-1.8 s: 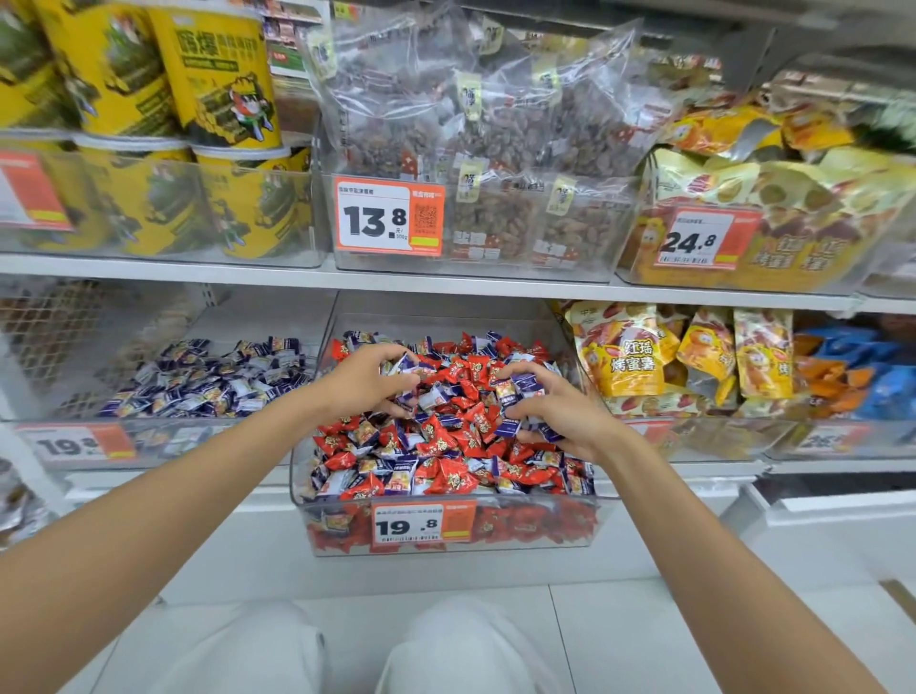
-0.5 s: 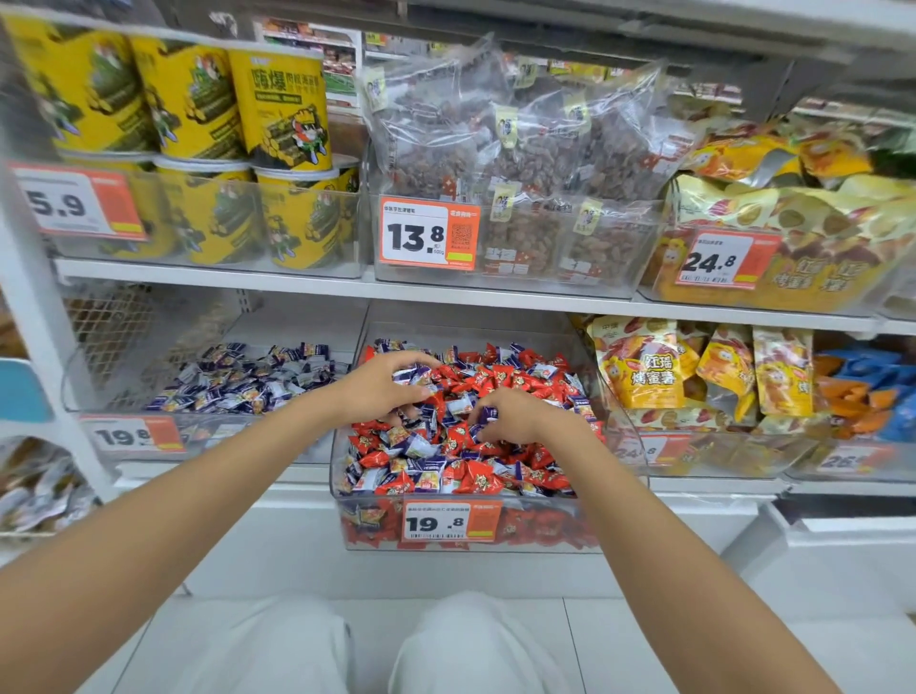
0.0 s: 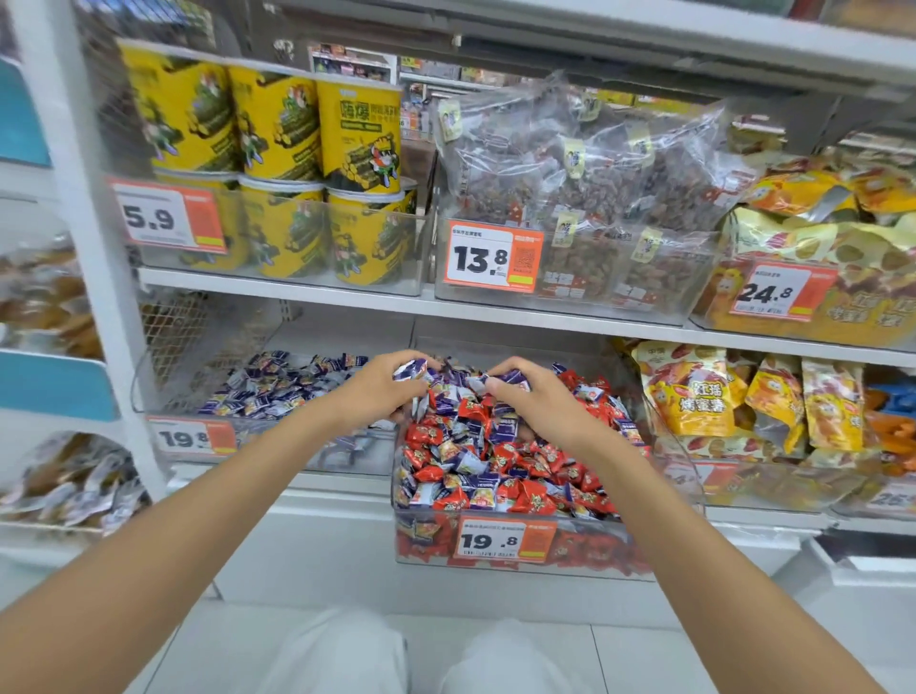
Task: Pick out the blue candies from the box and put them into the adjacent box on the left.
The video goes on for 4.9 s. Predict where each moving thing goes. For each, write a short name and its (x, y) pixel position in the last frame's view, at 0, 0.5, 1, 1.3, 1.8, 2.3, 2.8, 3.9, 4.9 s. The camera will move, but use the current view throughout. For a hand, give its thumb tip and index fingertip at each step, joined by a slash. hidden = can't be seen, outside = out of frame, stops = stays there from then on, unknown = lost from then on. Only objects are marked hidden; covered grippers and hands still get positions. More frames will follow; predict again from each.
handful of blue wrapped candies: (411, 371) (276, 364) hidden hidden hidden hidden hidden hidden hidden
handful of blue wrapped candies: (511, 381) (330, 361) hidden hidden hidden hidden hidden hidden hidden
handful of blue wrapped candies: hidden hidden hidden hidden (464, 392) (460, 375) (448, 365) (406, 372) (477, 412)
handful of blue wrapped candies: hidden hidden hidden hidden hidden hidden hidden (496, 393) (556, 386)
left hand: (427, 383)/(442, 371) (287, 381)/(292, 350) (384, 373)/(397, 371) (457, 391)/(470, 375) (469, 412)/(471, 401) (473, 392)/(478, 382) (456, 381)/(469, 362) (422, 383)/(428, 374) (488, 451)/(462, 437)
right hand: (485, 381)/(485, 385) (305, 381)/(311, 349) (485, 387)/(474, 386) (566, 406)/(554, 406) (573, 422)/(559, 421) (547, 391)/(531, 386) (492, 381)/(482, 360) (480, 407)/(482, 408) (546, 399)/(548, 372)

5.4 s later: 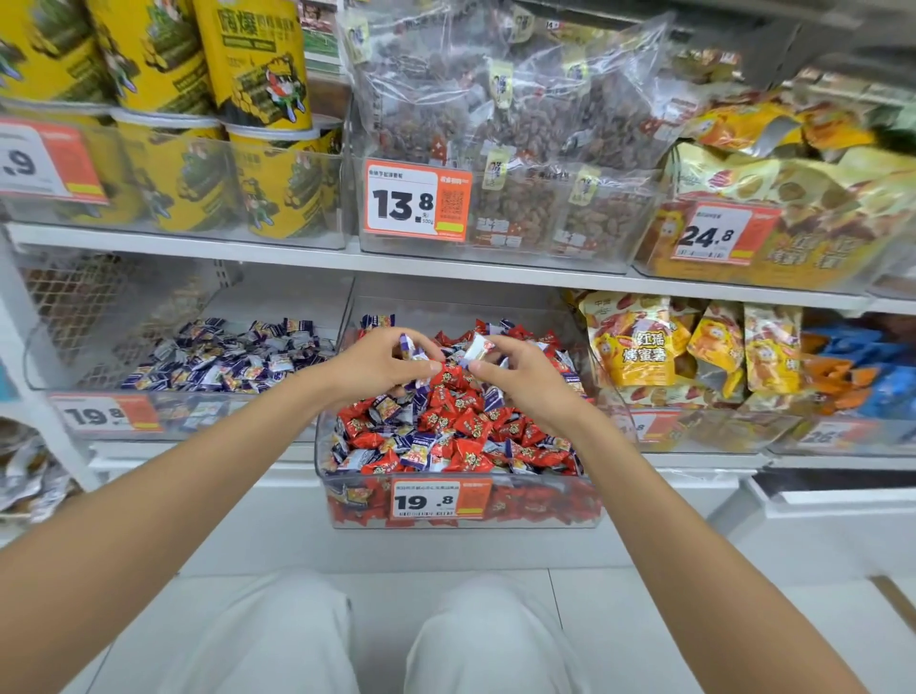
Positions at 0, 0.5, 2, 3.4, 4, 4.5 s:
handful of blue wrapped candies: (409, 349) (416, 415) (424, 399) (414, 404) (440, 428) (389, 347)
handful of blue wrapped candies: (479, 349) (487, 382) (538, 373) (485, 421) (550, 390) (490, 366)
left hand: (441, 364)/(444, 363) (436, 446)/(445, 434) (442, 412)/(444, 417) (428, 427)/(427, 411) (454, 454)/(457, 447) (408, 363)/(415, 346)
right hand: (467, 362)/(464, 345) (471, 396)/(472, 389) (512, 387)/(513, 374) (462, 432)/(458, 430) (522, 385)/(530, 396) (461, 367)/(467, 371)

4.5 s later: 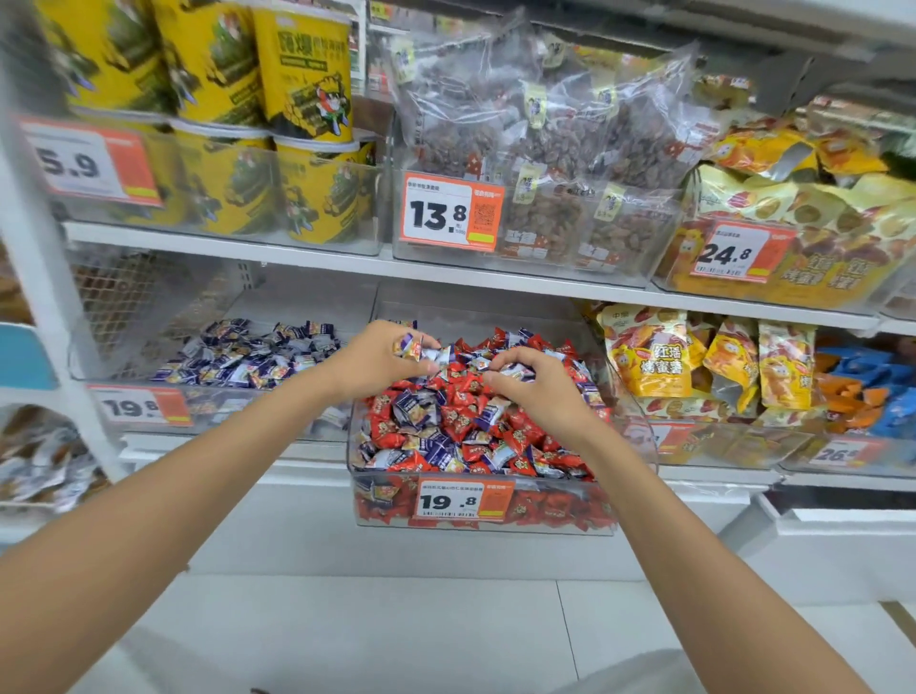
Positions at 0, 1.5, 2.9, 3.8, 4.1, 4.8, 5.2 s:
handful of blue wrapped candies: hidden (425, 342) (561, 360) (536, 349) (550, 356) (527, 383) (516, 390)
handful of blue wrapped candies: hidden hidden hidden (428, 386) (434, 345) (434, 378) (429, 429)
left hand: (437, 367)/(443, 351) (378, 357)/(375, 323) (450, 372)/(449, 351) (442, 410)/(440, 392) (452, 360)/(446, 357) (453, 396)/(442, 391) (449, 462)/(441, 454)
right hand: (487, 373)/(492, 376) (414, 354)/(416, 345) (527, 356)/(533, 359) (518, 361)/(523, 367) (531, 366)/(533, 366) (505, 389)/(503, 389) (496, 395)/(489, 392)

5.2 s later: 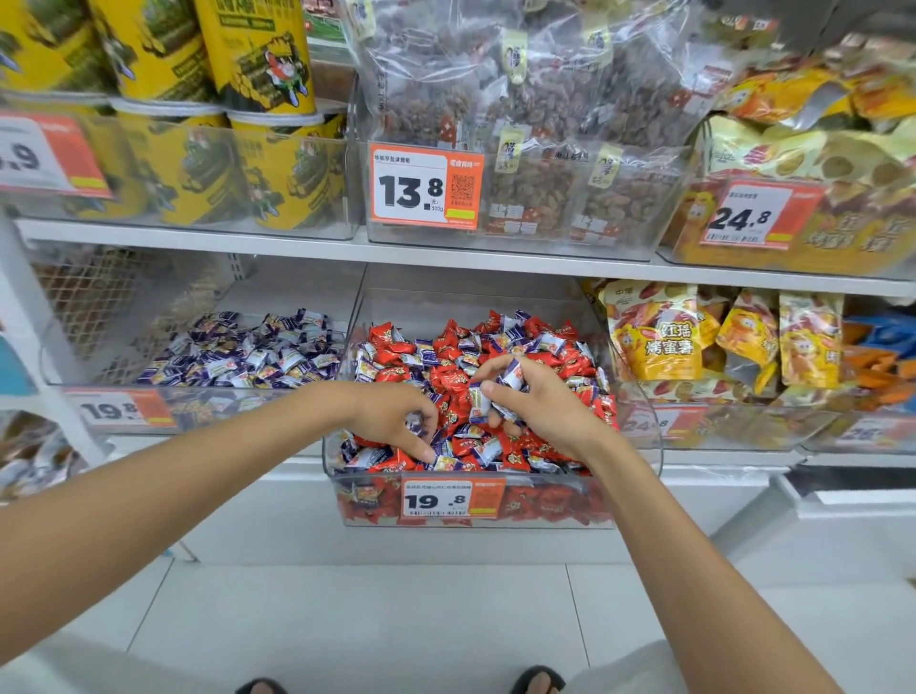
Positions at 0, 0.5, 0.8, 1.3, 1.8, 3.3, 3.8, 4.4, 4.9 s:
handful of blue wrapped candies: (507, 379) (520, 381) (455, 348) (266, 335) hidden hidden hidden hidden hidden
handful of blue wrapped candies: (415, 424) (410, 376) (329, 329) (216, 324) hidden hidden hidden hidden hidden
handful of blue wrapped candies: hidden hidden hidden hidden hidden (453, 384) (505, 361) (534, 371) (545, 376)
handful of blue wrapped candies: hidden hidden hidden hidden hidden hidden (411, 398) (432, 388) (434, 386)
left hand: (436, 458)/(429, 449) (440, 406)/(430, 404) (368, 346)/(357, 349) (240, 343)/(242, 314) (362, 387)/(334, 383) (364, 415)/(335, 411) (435, 408)/(421, 384) (449, 409)/(437, 397) (443, 402)/(455, 386)
right hand: (485, 385)/(478, 382) (493, 387)/(493, 401) (430, 355)/(430, 362) (260, 359)/(249, 315) (430, 394)/(410, 390) (430, 397)/(445, 403) (485, 367)/(481, 342) (516, 378)/(512, 352) (529, 380)/(523, 354)

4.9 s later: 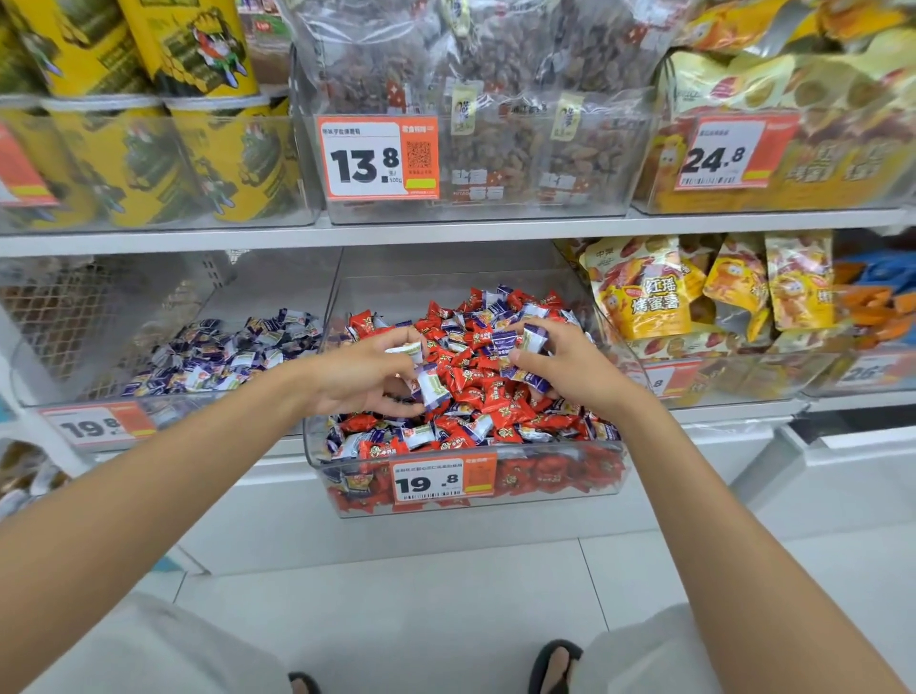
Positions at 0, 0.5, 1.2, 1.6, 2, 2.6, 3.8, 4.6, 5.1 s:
handful of blue wrapped candies: (528, 345) (524, 350) (549, 361) (528, 400) (561, 360) (559, 369) (253, 300) hidden hidden
handful of blue wrapped candies: (415, 366) (422, 400) (459, 386) (467, 397) (450, 364) (446, 374) (185, 305) hidden hidden
handful of blue wrapped candies: hidden hidden hidden hidden hidden hidden hidden (363, 357) (490, 298)
left hand: (425, 382)/(436, 364) (435, 440)/(432, 413) (491, 417)/(471, 408) (492, 433)/(452, 418) (468, 380)/(444, 377) (466, 377)/(486, 372) (210, 297)/(189, 292) (327, 354)/(326, 322) (402, 358)/(406, 337)
right hand: (513, 350)/(505, 326) (502, 358)/(492, 335) (518, 349)/(575, 367) (513, 425)/(498, 418) (528, 380)/(532, 384) (533, 398)/(540, 401) (211, 311)/(241, 312) (357, 368)/(349, 353) (472, 314)/(466, 311)

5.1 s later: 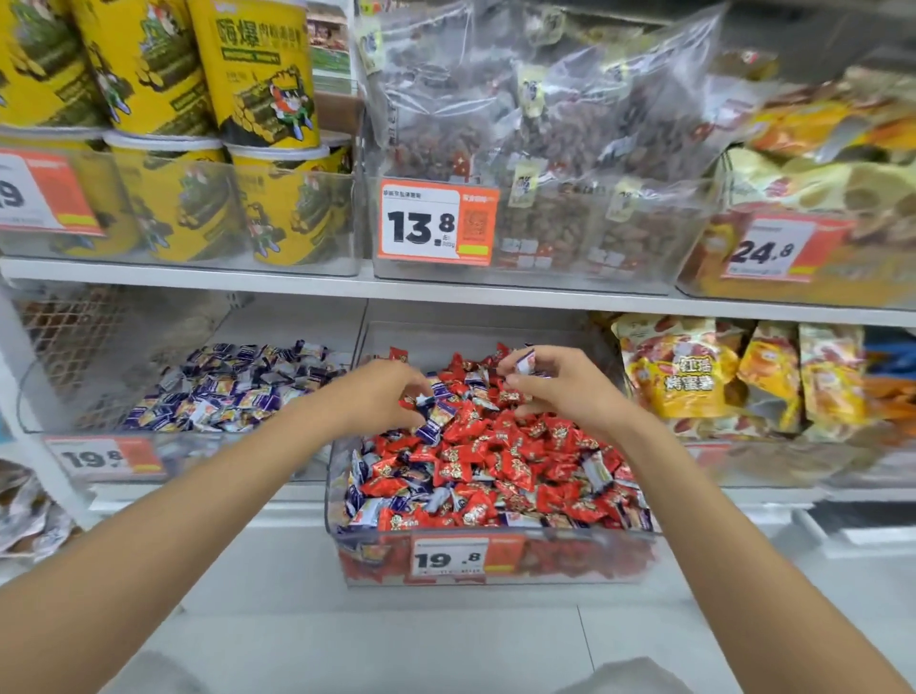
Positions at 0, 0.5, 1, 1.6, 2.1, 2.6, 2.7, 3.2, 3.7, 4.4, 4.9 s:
handful of blue wrapped candies: (527, 365) (539, 363) (565, 373) (592, 382) (597, 389) (605, 378) (580, 367) (513, 392) (576, 380) (580, 398) (576, 398)
handful of blue wrapped candies: hidden (422, 367) (429, 362) (442, 356) (480, 388) (461, 378) (459, 387) (450, 390) (458, 370) (509, 395) (484, 364)
left hand: (429, 416)/(433, 392) (433, 390)/(422, 378) (434, 379)/(440, 365) (463, 352)/(456, 351) (504, 418)/(490, 378) (480, 404)/(470, 386) (479, 416)/(473, 403) (467, 417)/(465, 406) (469, 377)/(471, 369) (526, 419)/(516, 397) (509, 373)/(508, 371)
right hand: (507, 379)/(500, 374) (523, 372)/(532, 398) (548, 371)/(533, 364) (571, 382)/(559, 380) (573, 387)/(560, 385) (586, 374)/(576, 376) (568, 362)/(556, 362) (508, 420)/(501, 390) (560, 373)/(562, 369) (568, 389)/(550, 380) (559, 392)/(543, 379)

